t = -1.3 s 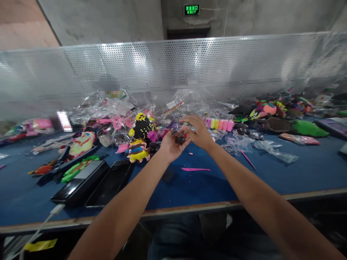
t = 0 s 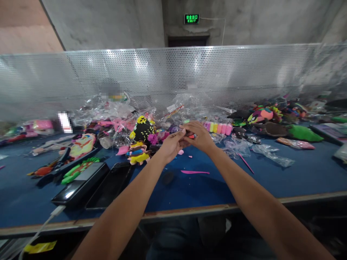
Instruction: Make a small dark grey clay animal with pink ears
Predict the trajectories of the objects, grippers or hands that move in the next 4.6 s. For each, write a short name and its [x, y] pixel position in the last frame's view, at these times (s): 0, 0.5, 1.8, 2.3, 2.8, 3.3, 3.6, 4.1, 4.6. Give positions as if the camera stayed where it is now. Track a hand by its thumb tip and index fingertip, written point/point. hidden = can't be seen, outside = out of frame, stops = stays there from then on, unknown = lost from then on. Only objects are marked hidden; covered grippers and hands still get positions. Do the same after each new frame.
left hand: [187, 130]/[190, 133] [186, 129]/[188, 132] [188, 130]/[187, 130] [187, 129]/[186, 131] [186, 128]/[186, 130] [185, 128]/[182, 125] [182, 126]/[181, 125] [181, 126]/[182, 125] [186, 129]/[184, 126]

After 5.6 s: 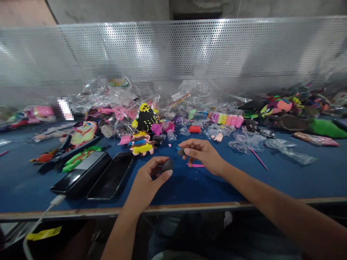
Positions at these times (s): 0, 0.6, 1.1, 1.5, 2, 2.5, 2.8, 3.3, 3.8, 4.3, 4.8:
small dark grey clay ball: [181, 152] [181, 156] [183, 153] [182, 154] [179, 163] [177, 165] [177, 164] [176, 165] [177, 166] [177, 163] [176, 167]
left hand: [171, 169]/[170, 160] [172, 169]/[169, 160] [166, 171]/[163, 156] [159, 164]/[167, 154] [171, 176]/[173, 165] [171, 174]/[171, 166] [171, 174]/[171, 166] [170, 173]/[171, 165] [170, 174]/[170, 165] [170, 168]/[170, 162] [168, 174]/[169, 166]
right hand: [184, 151]/[180, 148] [182, 154]/[179, 152] [183, 149]/[181, 150] [183, 149]/[180, 152] [179, 160]/[177, 160] [180, 164]/[178, 162] [180, 166]/[178, 163] [180, 166]/[175, 163] [187, 165]/[174, 164] [179, 169]/[172, 160] [180, 170]/[173, 164]

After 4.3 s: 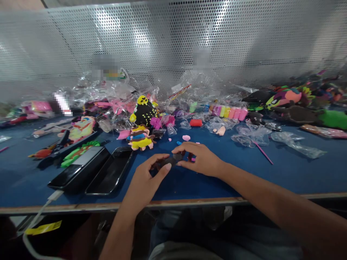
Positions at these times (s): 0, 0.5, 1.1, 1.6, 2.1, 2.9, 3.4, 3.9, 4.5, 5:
left hand: [169, 163]/[169, 157] [168, 168]/[168, 160] [166, 170]/[166, 163] [167, 170]/[169, 162] [168, 170]/[169, 162] [170, 171]/[176, 160] [168, 170]/[174, 160] [167, 169]/[174, 164] [167, 170]/[172, 161] [169, 169]/[170, 158]
right hand: [178, 164]/[171, 155] [180, 164]/[172, 158] [180, 167]/[172, 159] [179, 165]/[173, 160] [178, 163]/[173, 160] [181, 164]/[173, 157] [181, 164]/[173, 158] [181, 165]/[173, 158] [180, 166]/[175, 161] [180, 167]/[173, 157]

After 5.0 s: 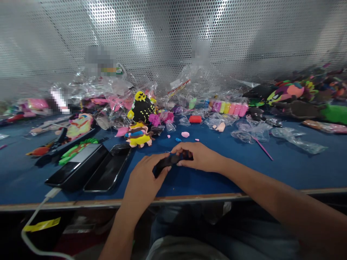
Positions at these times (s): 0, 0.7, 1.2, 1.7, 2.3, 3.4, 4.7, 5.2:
small dark grey clay ball: [173, 158] [175, 157] [183, 164] [182, 155] [181, 146] [167, 152] [164, 150] [174, 149]
larger dark grey clay lump: [165, 162] [170, 169] [180, 175] [186, 169] [185, 156] [182, 159] [173, 156] [185, 160]
left hand: [167, 165]/[169, 154] [170, 159]/[178, 154] [177, 160]/[185, 169] [179, 160]/[188, 161] [191, 158]/[181, 139] [185, 159]/[186, 161] [181, 157]/[180, 154] [188, 156]/[191, 157]
right hand: [179, 164]/[172, 154] [177, 165]/[174, 147] [184, 168]/[176, 157] [183, 177]/[177, 156] [192, 166]/[189, 155] [196, 168]/[188, 165] [217, 147]/[211, 146] [184, 173]/[185, 158]

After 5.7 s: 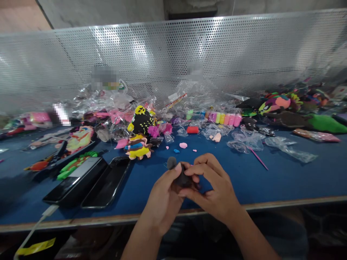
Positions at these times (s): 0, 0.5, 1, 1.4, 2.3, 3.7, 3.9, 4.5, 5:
small dark grey clay ball: [172, 162] [162, 158] [165, 162] [168, 158] [170, 159] [183, 169] stops
larger dark grey clay lump: [183, 178] [172, 167] [169, 165] [179, 169] [178, 173] [172, 179] [170, 181] stops
pink plastic sculpting knife: [201, 169] [200, 169] [203, 165] [188, 176] [188, 181] [198, 175] [186, 188] [175, 181] [174, 182]
left hand: [182, 163]/[190, 168] [172, 155]/[174, 158] [165, 150]/[166, 155] [179, 156]/[178, 160] [181, 159]/[180, 164] [169, 183]/[176, 177] [162, 182]/[176, 176] stops
right hand: [181, 183]/[187, 175] [200, 168]/[200, 162] [206, 166]/[204, 172] [189, 174]/[194, 180] [187, 180]/[192, 187] [201, 177]/[195, 174] [190, 188]/[182, 188] [182, 184]/[178, 187] [182, 187]/[177, 184]

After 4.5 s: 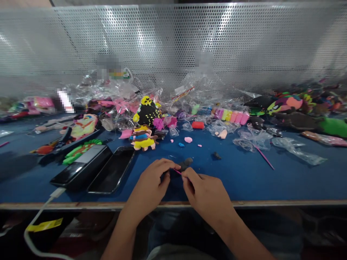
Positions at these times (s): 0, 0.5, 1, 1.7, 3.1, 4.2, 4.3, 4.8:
small dark grey clay ball: [189, 161] [189, 161] [189, 161] [189, 161] [175, 148] [183, 150] [195, 157] [208, 169]
larger dark grey clay lump: [177, 172] [177, 172] [177, 172] [177, 172] [182, 162] [184, 165] [187, 170] [190, 171]
pink plastic sculpting knife: [181, 173] [179, 174] [185, 184] hidden [231, 181] hidden hidden hidden
left hand: [167, 172]/[180, 170] [168, 171]/[180, 170] [167, 171]/[181, 168] [164, 173]/[181, 169] [179, 158]/[187, 153] [189, 163]/[194, 161] [195, 170]/[191, 157] [195, 178]/[193, 163]
right hand: [187, 177]/[183, 179] [186, 180]/[181, 176] [193, 189]/[190, 194] [185, 186]/[178, 177] [182, 170]/[187, 161] [192, 174]/[198, 151] [195, 170]/[196, 148] [198, 177]/[195, 164]

